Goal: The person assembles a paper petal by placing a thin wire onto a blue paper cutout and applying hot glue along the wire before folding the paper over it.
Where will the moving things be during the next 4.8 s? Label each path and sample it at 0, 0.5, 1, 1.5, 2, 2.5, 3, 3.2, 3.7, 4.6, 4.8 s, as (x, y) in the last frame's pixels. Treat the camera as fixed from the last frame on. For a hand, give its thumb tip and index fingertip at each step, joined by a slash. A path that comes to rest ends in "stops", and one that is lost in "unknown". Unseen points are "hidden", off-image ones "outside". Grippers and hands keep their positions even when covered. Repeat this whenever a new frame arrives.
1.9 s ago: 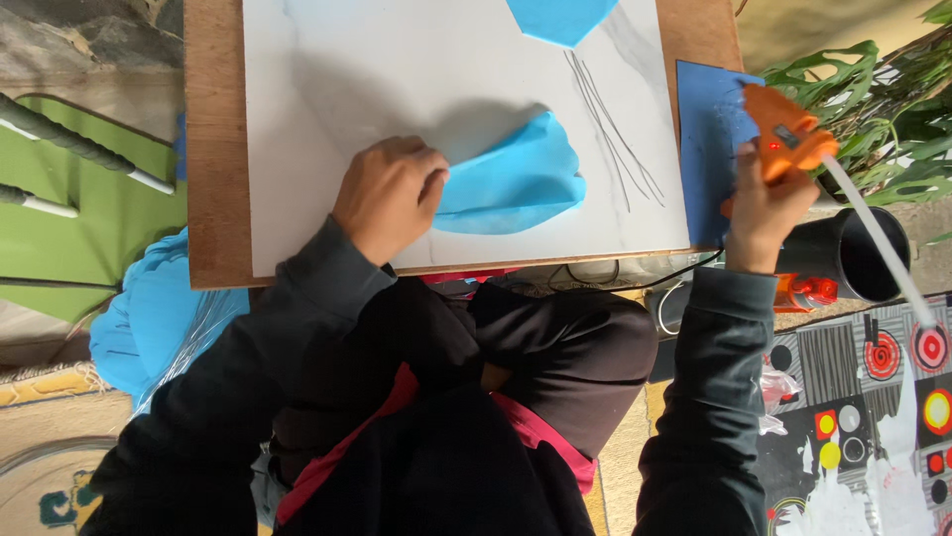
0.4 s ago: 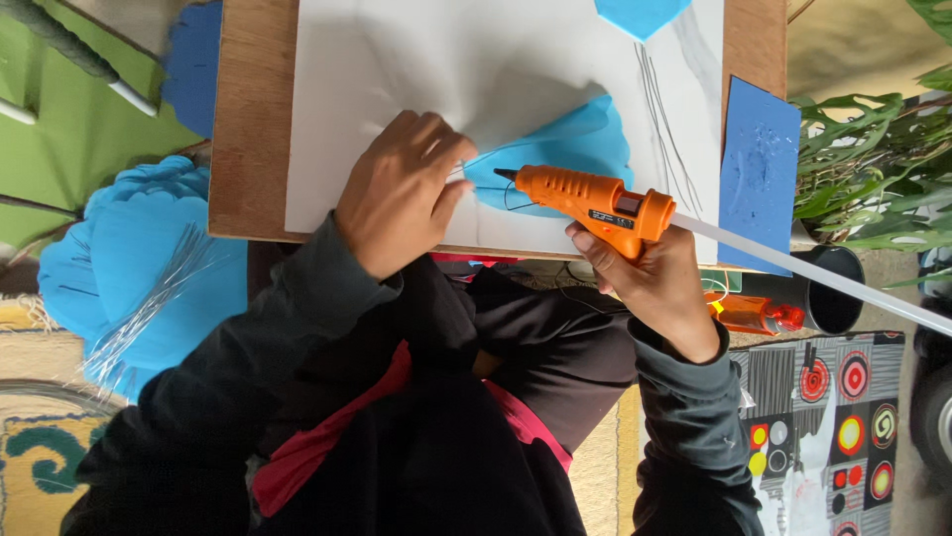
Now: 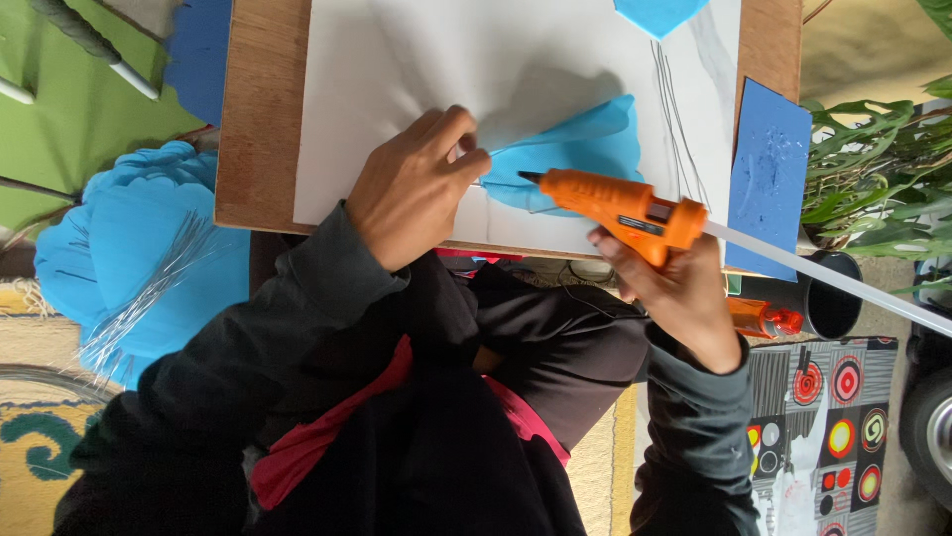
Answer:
orange hot glue gun: (619, 205) (645, 215) (586, 195) (569, 185) (568, 181) (566, 181) (569, 180) (571, 179) (585, 178) (594, 174) (597, 173)
light blue paper petal: (573, 150) (568, 153) (565, 139) (560, 132) (557, 129) stops
left hand: (458, 173)/(477, 176) (454, 164)/(496, 148) (449, 156)/(484, 143) (448, 158)/(479, 143) (446, 161)/(475, 145) (445, 157)/(475, 144) (445, 154)/(476, 145) (446, 159)/(475, 148) (451, 156)/(476, 146) (452, 155)/(485, 146) (447, 156)/(484, 146)
right hand: (605, 248)/(602, 219) (625, 249)/(629, 227) (572, 228)/(585, 221) (561, 221)/(568, 196) (560, 217)/(568, 200) (559, 216)/(567, 203) (560, 218)/(573, 208) (561, 215)/(573, 203) (570, 212)/(576, 192) (579, 205)/(596, 222) (583, 206)/(597, 205)

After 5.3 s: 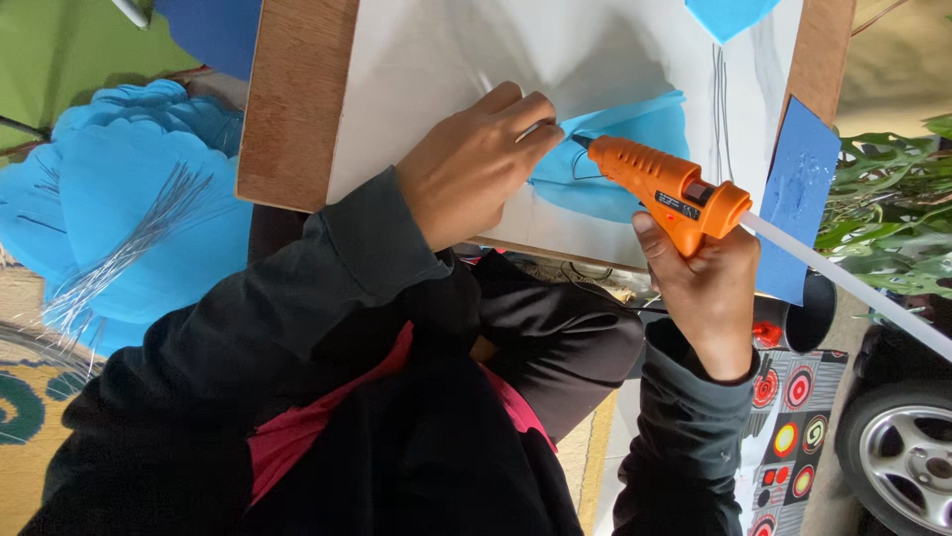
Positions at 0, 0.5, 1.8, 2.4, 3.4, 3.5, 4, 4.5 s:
orange hot glue gun: (666, 185) (673, 184) (689, 192) (678, 185) (677, 193) (678, 193) (698, 218) (842, 259)
light blue paper petal: (628, 127) (626, 126) (601, 159) (594, 159) (597, 157) (598, 158) (606, 154) (626, 154)
right hand: (643, 216)/(661, 237) (648, 213)/(672, 215) (659, 222)/(671, 234) (653, 215)/(682, 220) (655, 223)/(689, 209) (652, 224)/(691, 209) (666, 248)/(724, 246) (842, 290)/(856, 281)

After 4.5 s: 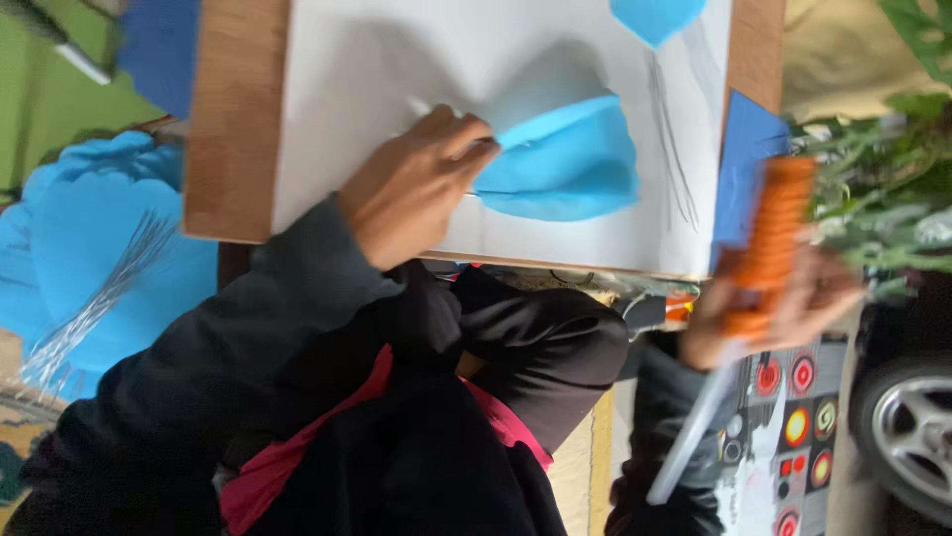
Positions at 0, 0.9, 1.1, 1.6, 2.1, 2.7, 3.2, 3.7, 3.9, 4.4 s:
orange hot glue gun: (773, 241) (799, 175) stops
light blue paper petal: (562, 162) (580, 164) (582, 163) (574, 164) (527, 173) (597, 129) (564, 145) (566, 128) (573, 121) (575, 114)
thin metal wire: (506, 149) (513, 154) (517, 150) (511, 154) hidden hidden hidden (450, 165) stops
left hand: (442, 171)/(481, 159) (462, 157)/(500, 150) (462, 157)/(502, 147) (464, 173)/(504, 136) (462, 174)/(494, 146) (494, 193)/(493, 196) (509, 182)/(539, 157) (518, 213)/(526, 159) (524, 233)/(519, 161) (529, 222)/(514, 153)
right hand: (778, 272)/(793, 262) (767, 192)/(772, 226) (769, 202)/(779, 215) (652, 225)/(695, 173) (545, 149)/(518, 147) (562, 193)/(522, 171) (586, 173)/(546, 135) (573, 174)/(534, 138) (563, 176)/(533, 136) (563, 169)/(526, 133)

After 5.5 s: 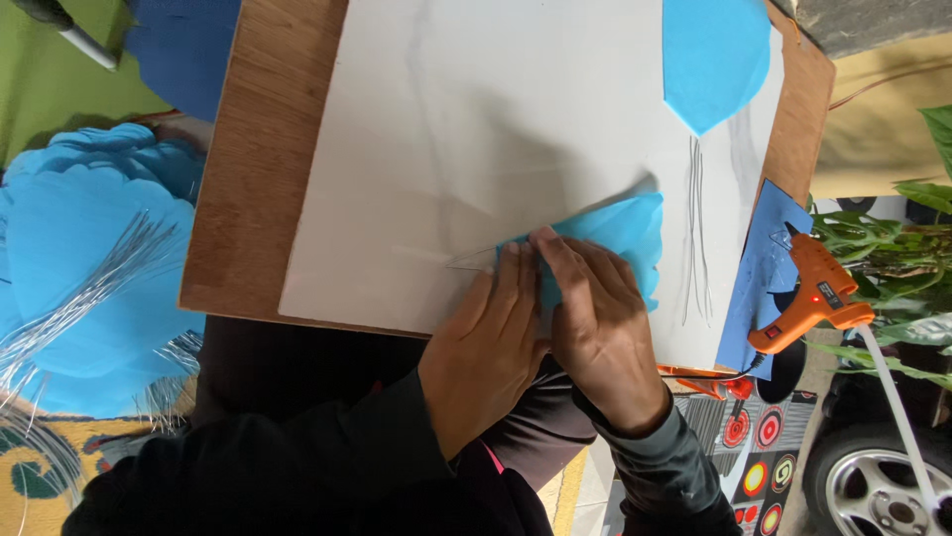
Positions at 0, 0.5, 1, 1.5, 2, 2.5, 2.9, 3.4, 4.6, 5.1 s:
light blue paper petal: (602, 232) (599, 236) (580, 242) (591, 239) (590, 241) (575, 245) (607, 237) (614, 231) (630, 221) (628, 216)
left hand: (550, 332)/(543, 262) (540, 341)/(538, 266) (494, 344)/(482, 292) (510, 332)/(488, 276) (496, 316)/(484, 280) (539, 339)/(510, 252) (544, 320)/(512, 249) (564, 320)/(536, 245) (583, 299)/(559, 228) (593, 297)/(568, 230)
right hand: (572, 282)/(545, 237) (580, 302)/(547, 228) (562, 307)/(517, 263) (540, 285)/(500, 250) (530, 281)/(502, 252) (596, 306)/(553, 253) (545, 277)/(533, 246) (605, 308)/(572, 234) (583, 265)/(576, 227) (607, 273)/(588, 224)

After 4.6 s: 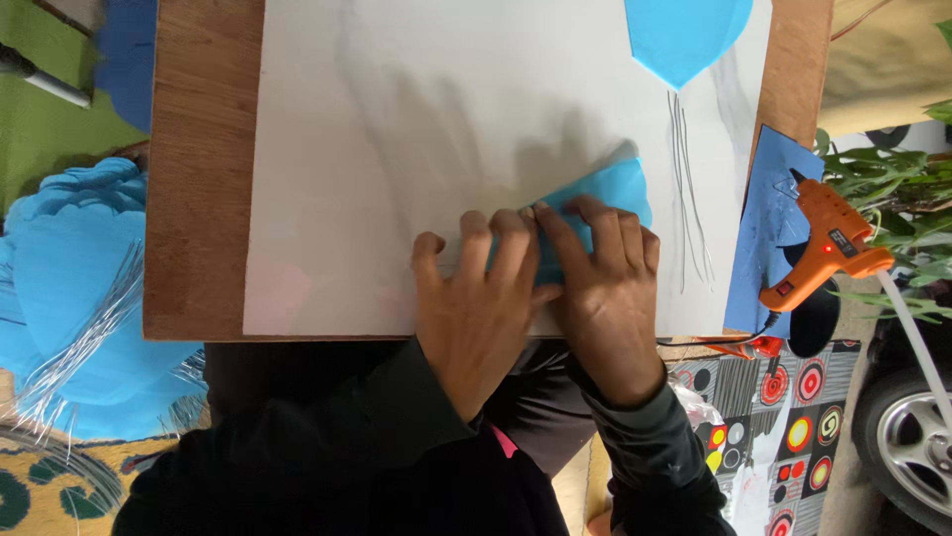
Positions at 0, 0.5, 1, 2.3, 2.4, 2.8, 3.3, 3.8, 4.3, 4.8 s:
light blue paper petal: (595, 194) (595, 188) (600, 186) (567, 210) (566, 211) (559, 221) (555, 229) (529, 270) (585, 219) (555, 246)
left hand: (558, 281)/(520, 211) (568, 278)/(531, 211) (565, 277)/(532, 209) (524, 339)/(492, 269) (513, 352)/(487, 271) (476, 345)/(448, 280) (471, 340)/(443, 285) (476, 358)/(446, 291) (525, 325)/(499, 272) (521, 320)/(503, 264)
right hand: (553, 246)/(540, 208) (582, 251)/(554, 203) (569, 244)/(551, 203) (527, 259)/(487, 237) (525, 257)/(486, 241) (537, 284)/(472, 242) (526, 288)/(468, 244) (595, 284)/(537, 232) (555, 272)/(499, 236) (582, 270)/(536, 231)

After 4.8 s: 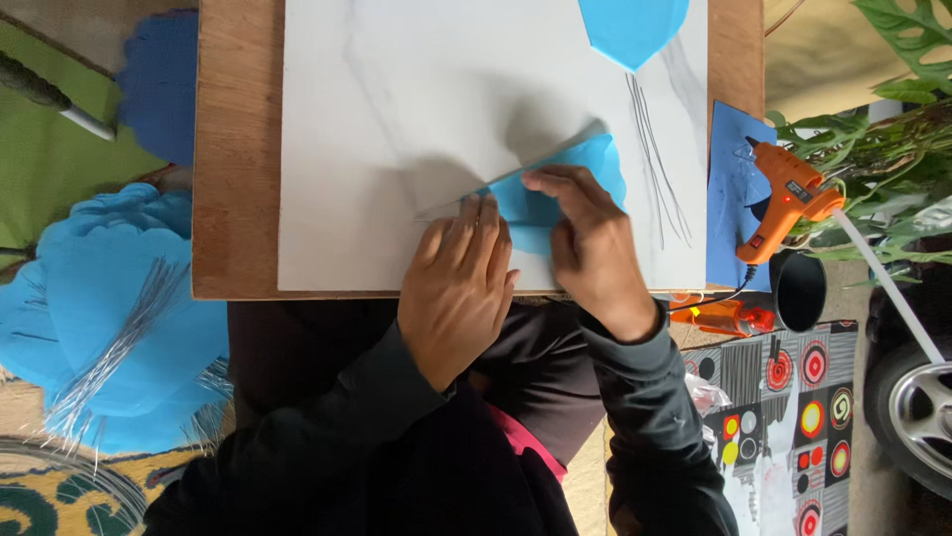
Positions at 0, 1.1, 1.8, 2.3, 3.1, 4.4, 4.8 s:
light blue paper petal: (543, 198) (570, 168) (547, 176) (549, 173) (546, 181) (558, 168) (561, 166)
left hand: (520, 269)/(500, 219) (536, 260)/(510, 218) (479, 276)/(448, 225) (476, 273)/(444, 217) (488, 273)/(446, 210) (511, 261)/(498, 211) (512, 253)/(498, 216)
right hand: (569, 219)/(525, 184) (534, 213)/(507, 189) (545, 227)/(496, 199) (523, 237)/(472, 199) (509, 241)/(460, 208) (546, 228)/(499, 191) (530, 222)/(498, 188)

